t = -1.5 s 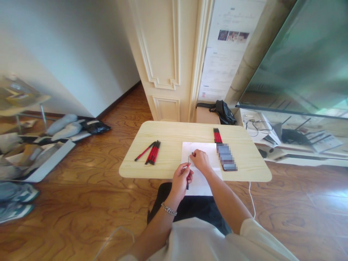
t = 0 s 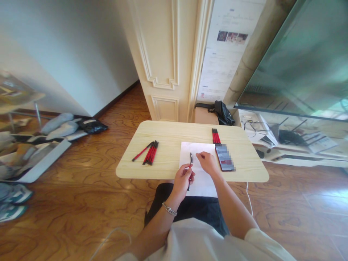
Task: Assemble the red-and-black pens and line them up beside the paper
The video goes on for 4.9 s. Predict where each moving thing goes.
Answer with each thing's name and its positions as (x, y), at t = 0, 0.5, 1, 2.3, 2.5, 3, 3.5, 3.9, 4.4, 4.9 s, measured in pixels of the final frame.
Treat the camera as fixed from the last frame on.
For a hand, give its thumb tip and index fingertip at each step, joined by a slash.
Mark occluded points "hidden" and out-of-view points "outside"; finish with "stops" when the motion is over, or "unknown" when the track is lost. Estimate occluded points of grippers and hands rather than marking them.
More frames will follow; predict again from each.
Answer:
red pen barrel with black clicker: (190, 178) (192, 180) (191, 179) (195, 179) (194, 179) (193, 178) (198, 177) (206, 161) stops
thin ink refill: (192, 159) (203, 155) (201, 160) (203, 157) stops
left hand: (192, 168)/(193, 166) (196, 171)/(197, 168) (194, 169)/(194, 165) (197, 169)/(195, 163) (197, 170)/(195, 165) (196, 169)/(194, 164) (201, 169)/(198, 164) (203, 175)/(201, 169) (197, 173)/(197, 169) (188, 170)/(189, 166)
right hand: (197, 154)/(197, 160) (202, 153)/(201, 157) (199, 156)/(199, 158) (198, 163)/(196, 162) (202, 156)/(202, 156) (203, 154)/(203, 156) (199, 168)/(196, 167) (207, 152)/(206, 153) (207, 152)/(206, 152) (212, 161)/(209, 159)

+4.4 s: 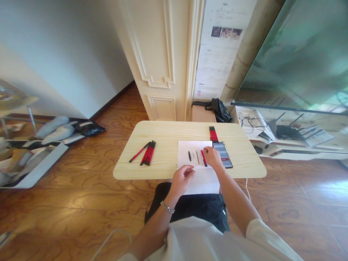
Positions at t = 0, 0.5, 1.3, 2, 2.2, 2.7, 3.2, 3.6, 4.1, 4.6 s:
red pen barrel with black clicker: (204, 158) (203, 157) (201, 152) (185, 166) (186, 168) (186, 167) (190, 167) (189, 169) stops
left hand: (195, 172)/(194, 168) (186, 169)/(187, 164) (186, 167)/(185, 164) (190, 165)/(191, 163) (191, 167)/(192, 165) (192, 167)/(192, 165) (195, 168)/(196, 164) (195, 168)/(195, 165) (194, 169)/(196, 166) (192, 168)/(193, 165)
right hand: (205, 150)/(204, 150) (209, 159)/(206, 157) (202, 152)/(203, 155) (200, 153)/(198, 153) (198, 153)/(197, 152) (200, 152)/(198, 153) (197, 159)/(194, 158) (195, 162)/(193, 161) (196, 165)/(193, 162) (196, 152)/(197, 154)

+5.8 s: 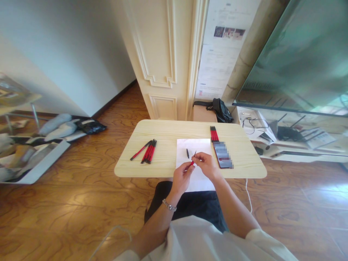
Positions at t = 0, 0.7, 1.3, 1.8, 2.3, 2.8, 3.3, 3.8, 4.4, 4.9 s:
black pen grip tip: (188, 153) (188, 153) (188, 153) (188, 153) (188, 153) (188, 153) (188, 153) (188, 153) (188, 152) (199, 142)
thin ink refill: (195, 154) (196, 156) (192, 157) (189, 156) (196, 156) (195, 157) (195, 157) (194, 158) (188, 156) (192, 156)
right hand: (194, 158)/(193, 158) (195, 159)/(194, 161) (194, 157)/(193, 154) (194, 151)/(193, 152) (201, 146)/(199, 146) (201, 147)/(199, 147) (200, 147)/(199, 147) (195, 152)/(194, 152) (187, 153)/(189, 153) (201, 143)/(199, 143)

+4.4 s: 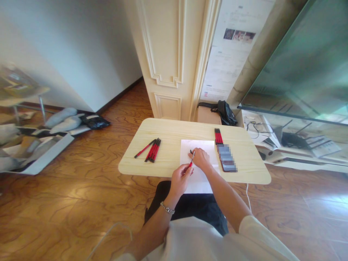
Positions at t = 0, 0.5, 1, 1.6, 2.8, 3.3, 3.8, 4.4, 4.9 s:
red pen barrel with black clicker: (188, 167) (191, 167) (192, 168) (193, 168) (193, 169) (198, 178) (198, 180) stops
black pen grip tip: (191, 152) (205, 144) (203, 147) (200, 156) (200, 159) (201, 159) (201, 160) (200, 162) (200, 165)
left hand: (192, 168)/(193, 166) (196, 168)/(196, 165) (196, 169)/(196, 166) (198, 169)/(199, 167) (199, 169)/(195, 170) (200, 169)/(203, 173) (201, 171)/(204, 173) (201, 172)/(203, 172) (203, 175)/(202, 176)
right hand: (191, 153)/(193, 154) (208, 144)/(205, 144) (205, 147)/(202, 147) (202, 157)/(199, 158) (197, 161)/(199, 165) (204, 157)/(199, 157) (204, 158)/(198, 157) (203, 159)/(197, 159) (199, 161)/(199, 163)

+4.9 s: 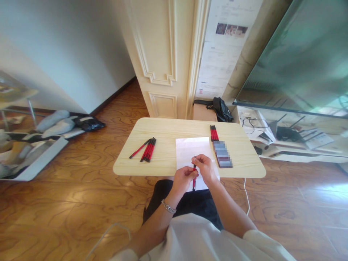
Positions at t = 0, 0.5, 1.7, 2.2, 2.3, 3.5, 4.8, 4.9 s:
red pen barrel with black clicker: (194, 179) (194, 175) (216, 153) (216, 152) (217, 152) (204, 140) (196, 143) (197, 142)
black pen grip tip: (195, 162) (193, 159) (206, 165) (206, 165) (207, 165) (194, 145) (187, 141) (187, 141)
left hand: (198, 172)/(197, 173) (196, 169)/(196, 169) (181, 158)/(181, 157) (181, 160)/(181, 158) (182, 160)/(182, 158) (183, 153)/(183, 146) stops
right hand: (194, 158)/(194, 161) (195, 158)/(193, 159) (223, 144)/(216, 152) (223, 144)/(217, 148) (223, 144)/(217, 148) (210, 131)/(203, 139) (189, 141)/(190, 143) (189, 141)/(190, 142)

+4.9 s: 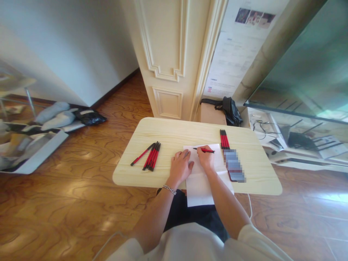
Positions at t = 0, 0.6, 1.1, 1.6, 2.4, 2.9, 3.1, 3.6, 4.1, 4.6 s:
red pen barrel with black clicker: (207, 151) (224, 157) (231, 160) (217, 178) (239, 141) (232, 141) stops
black pen grip tip: (196, 148) (213, 166) (217, 171) (200, 169) (237, 131) (230, 132) stops
left hand: (193, 162)/(192, 152) (192, 162)/(192, 153) (200, 178)/(200, 173) (206, 172)/(206, 168) (189, 162)/(186, 160) (188, 161)/(186, 159) (188, 161)/(186, 159) (188, 162)/(186, 159) (185, 164)/(184, 161) (154, 166)/(153, 166)
right hand: (199, 148)/(199, 150) (225, 145)/(219, 149) (236, 148)/(226, 152) (221, 173)/(217, 173) (235, 139)/(235, 140) (229, 139)/(230, 141) (229, 139)/(230, 140) (229, 140)/(229, 141) (230, 141)/(231, 141) (216, 159)/(213, 158)

